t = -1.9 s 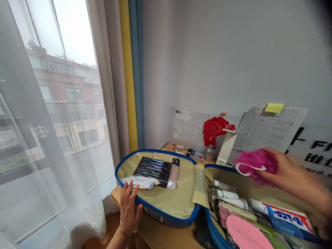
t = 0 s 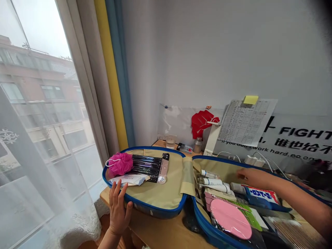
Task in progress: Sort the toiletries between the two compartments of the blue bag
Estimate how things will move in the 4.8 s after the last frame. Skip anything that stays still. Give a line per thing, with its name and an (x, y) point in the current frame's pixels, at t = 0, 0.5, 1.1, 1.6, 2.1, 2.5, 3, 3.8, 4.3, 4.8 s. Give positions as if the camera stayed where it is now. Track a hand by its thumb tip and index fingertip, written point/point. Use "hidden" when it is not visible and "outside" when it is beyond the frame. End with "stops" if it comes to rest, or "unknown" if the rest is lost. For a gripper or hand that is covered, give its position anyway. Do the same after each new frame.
red, white and blue toothpaste tube: (257, 194) (251, 192) (235, 167) (150, 166) (143, 174) (137, 175) stops
right hand: (228, 172)/(238, 180) (239, 178)/(253, 189) (237, 161)/(241, 167) (150, 166)/(154, 164) (143, 174)/(146, 172) (139, 177)/(142, 171) (141, 171)/(144, 166) (231, 183)/(220, 184) (227, 190)/(220, 188) (230, 187)/(224, 187)

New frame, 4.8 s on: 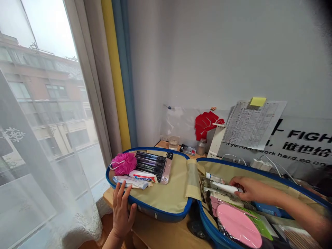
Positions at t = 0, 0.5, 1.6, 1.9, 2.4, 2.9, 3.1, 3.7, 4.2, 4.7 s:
small white tube: (225, 187) (155, 165) (142, 172) (141, 172) (144, 172) stops
small clear bottle with white cap: (215, 178) (215, 178) (215, 178) (215, 178) (215, 178) (213, 177) (213, 177) (183, 157) (144, 164) (143, 166)
right hand: (237, 191)/(231, 191) (157, 169)/(161, 169) (143, 175)/(145, 170) (143, 173)/(145, 169) (192, 156)/(195, 159) unknown

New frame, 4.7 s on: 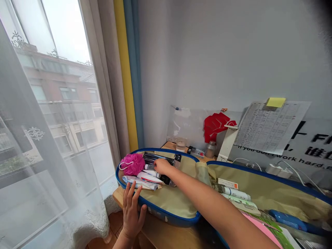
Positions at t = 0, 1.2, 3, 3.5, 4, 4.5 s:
small white tube with teal print: (237, 194) (231, 192) (150, 163) (153, 163) stops
right hand: (152, 169)/(154, 166) (233, 197)/(235, 193) (140, 160)/(140, 164) unknown

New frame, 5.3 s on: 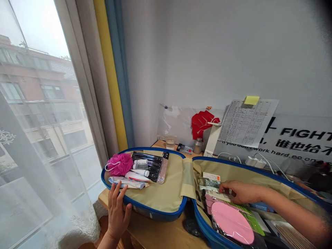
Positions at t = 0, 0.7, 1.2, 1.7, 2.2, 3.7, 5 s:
cream-colored tube: (218, 196) (216, 193) (153, 166) (132, 176) (131, 178) stops
pink oval puff in clear wrapper: (232, 222) (232, 222) (232, 222) hidden hidden (232, 222) (151, 191)
right hand: (237, 200)/(221, 197) (225, 196)/(227, 194) (158, 172)/(161, 168) (134, 182)/(136, 174) (133, 183)/(135, 178) (235, 216)/(230, 205) (156, 201)/(153, 200)

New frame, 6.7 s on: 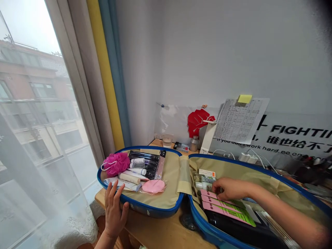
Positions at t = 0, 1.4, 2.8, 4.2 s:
slim pink and green packet: (222, 199) (158, 166) stops
slim pink and green packet: (225, 205) hidden (223, 204) (161, 166)
right hand: (217, 199)/(216, 197) (156, 162)/(159, 164) (220, 202)/(217, 199) (160, 160)/(164, 162)

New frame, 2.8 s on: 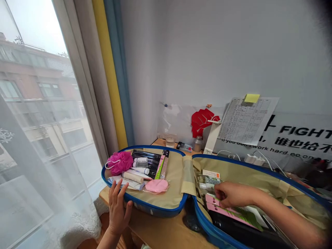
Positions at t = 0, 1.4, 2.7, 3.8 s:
slim pink and green packet: (228, 207) (164, 166) stops
slim pink and green packet: (232, 215) hidden (232, 215) (224, 201)
right hand: (225, 205)/(221, 201) (163, 160)/(167, 162) (236, 217)/(226, 206) (228, 203)/(225, 199)

